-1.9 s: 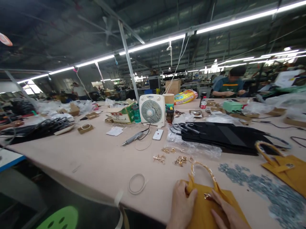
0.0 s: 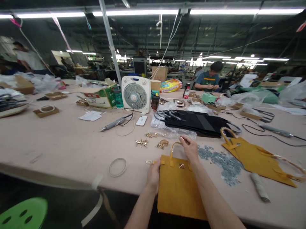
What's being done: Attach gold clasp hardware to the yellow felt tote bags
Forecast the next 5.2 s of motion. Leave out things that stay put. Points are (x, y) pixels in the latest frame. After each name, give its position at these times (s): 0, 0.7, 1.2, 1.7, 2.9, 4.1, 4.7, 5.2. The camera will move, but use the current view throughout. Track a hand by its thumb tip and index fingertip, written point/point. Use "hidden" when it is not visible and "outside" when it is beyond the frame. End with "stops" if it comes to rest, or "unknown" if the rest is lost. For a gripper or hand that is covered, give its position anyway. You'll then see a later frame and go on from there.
yellow felt tote bag panel with handle: (180, 186) (182, 183) (182, 182) (182, 182) (180, 178) (183, 182) (182, 184) (185, 184)
gold clasp strap loop: (182, 137) (169, 165) (169, 166) (169, 165) (165, 167) stops
gold clasp strap loop: hidden hidden hidden hidden hidden (180, 140) (184, 160) (189, 179)
left hand: (163, 159)/(167, 157) (157, 163)/(159, 158) (157, 164)/(159, 157) (158, 164)/(160, 158) (161, 163)/(159, 156) (164, 163)/(166, 161) (162, 163)/(160, 157) (178, 166)/(185, 163)
right hand: (181, 138)/(180, 137) (171, 167)/(171, 164) (171, 170)/(170, 167) (170, 171)/(170, 166) (178, 153)/(176, 148) (182, 138)/(179, 138) (191, 172)/(189, 176) (187, 180)/(187, 176)

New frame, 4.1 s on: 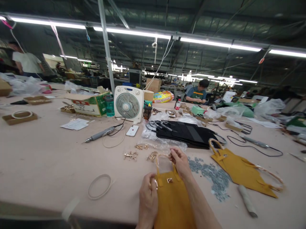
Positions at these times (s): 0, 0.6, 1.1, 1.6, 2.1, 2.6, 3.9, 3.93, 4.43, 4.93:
gold clasp strap loop: (170, 153) (175, 174) (179, 196) (180, 185) (183, 189) (184, 191) hidden hidden (185, 172) (182, 172)
left hand: (153, 179)/(156, 176) (151, 179)/(150, 171) (168, 182)/(175, 178) (185, 199)/(181, 183) (184, 197)/(184, 189) (185, 199)/(184, 193) (190, 164)/(191, 168) (187, 164)/(189, 166) (182, 183)/(173, 169) (182, 181)/(173, 169)
right hand: (172, 150)/(170, 150) (181, 189)/(180, 193) (177, 198)/(178, 193) (182, 186)/(180, 188) (185, 190)/(181, 191) (185, 191)/(182, 196) (183, 178)/(179, 176) (183, 177)/(179, 174) (185, 170)/(183, 168) (184, 171)/(182, 170)

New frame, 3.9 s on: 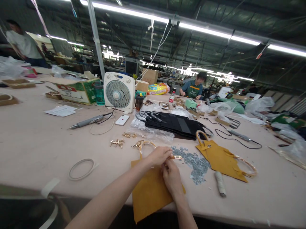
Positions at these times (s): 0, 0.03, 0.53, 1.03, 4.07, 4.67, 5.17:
yellow felt tote bag panel with handle: (154, 186) (154, 186) (154, 185) (155, 184) (151, 192) (156, 188) (156, 184)
left hand: (171, 151)/(172, 155) (168, 151)/(170, 153) (162, 168)/(156, 156) (163, 167)/(156, 156) (130, 152)/(133, 149) (155, 175)/(157, 165) (155, 175)/(156, 163)
right hand: (162, 164)/(159, 162) (163, 163)/(160, 161) (167, 157)/(166, 156) (166, 157)/(165, 157) (174, 175)/(187, 166) (172, 175)/(178, 166) (162, 174)/(158, 165)

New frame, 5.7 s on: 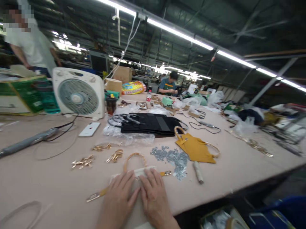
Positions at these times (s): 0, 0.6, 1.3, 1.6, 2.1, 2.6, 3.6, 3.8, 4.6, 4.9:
yellow felt tote bag panel with handle: (135, 200) (135, 200) (135, 200) (135, 200) (140, 203) (140, 203) (140, 203) (142, 202) stops
small silver backing plate: hidden hidden (173, 163) (176, 159) (160, 171) (157, 173) stops
left hand: (138, 188)/(138, 175) (141, 183)/(139, 174) (139, 184)/(139, 175) (148, 185)/(150, 175) (159, 180)/(155, 176) (157, 178)/(156, 177) (156, 180)/(155, 173) (157, 179)/(156, 172) (139, 181)/(141, 167) (139, 187)/(138, 176)
right hand: (146, 188)/(140, 176) (176, 167)/(174, 162) (174, 164)/(174, 165) (176, 164)/(175, 159) (161, 171)/(160, 169) (160, 173)/(158, 171) (160, 172)/(159, 169) (181, 164)/(179, 160) (188, 159)/(187, 156) (187, 159)/(188, 157)

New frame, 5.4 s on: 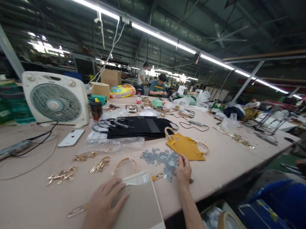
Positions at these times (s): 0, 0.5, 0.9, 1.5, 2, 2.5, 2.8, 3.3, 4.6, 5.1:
wide grey metal backing plate: hidden (166, 160) (173, 156) (170, 158) (133, 182) (126, 187) stops
left hand: (126, 195)/(125, 185) (124, 195)/(124, 186) (125, 199)/(123, 189) (123, 198)/(123, 187) (125, 198)/(123, 187) (124, 197)/(122, 187) (124, 198)/(123, 186) (123, 199)/(122, 187) (125, 194)/(122, 180) (119, 194)/(118, 180)
right hand: (181, 157)/(179, 154) (164, 160)/(166, 160) (172, 157)/(174, 156) (168, 160)/(171, 158) (134, 181)/(135, 182) (127, 185)/(127, 188) (127, 184)/(127, 187) (127, 185)/(127, 186) (175, 152)/(174, 150) (170, 152)/(170, 151)

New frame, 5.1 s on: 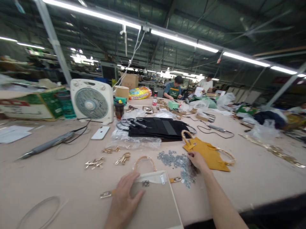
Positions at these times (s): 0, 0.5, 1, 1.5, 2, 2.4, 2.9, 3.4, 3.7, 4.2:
small silver backing plate: (188, 154) (188, 150) (137, 175) (136, 179) (135, 180) (142, 176) (130, 190) stops
left hand: (141, 187)/(140, 174) (132, 199)/(130, 186) (130, 200)/(129, 189) (128, 196)/(130, 188) (129, 194)/(130, 190) (133, 200)/(130, 184) (134, 199)/(130, 185) (132, 198)/(129, 183) (132, 199)/(128, 180) (132, 194)/(134, 179)
right hand: (189, 156)/(190, 155) (185, 151)/(187, 150) (133, 177)/(135, 174) (134, 181)/(134, 177) (132, 182)/(132, 180) (138, 177)/(139, 175) (128, 190)/(127, 192) (127, 188)/(128, 188) (136, 183)/(136, 174) (205, 173)/(212, 170)

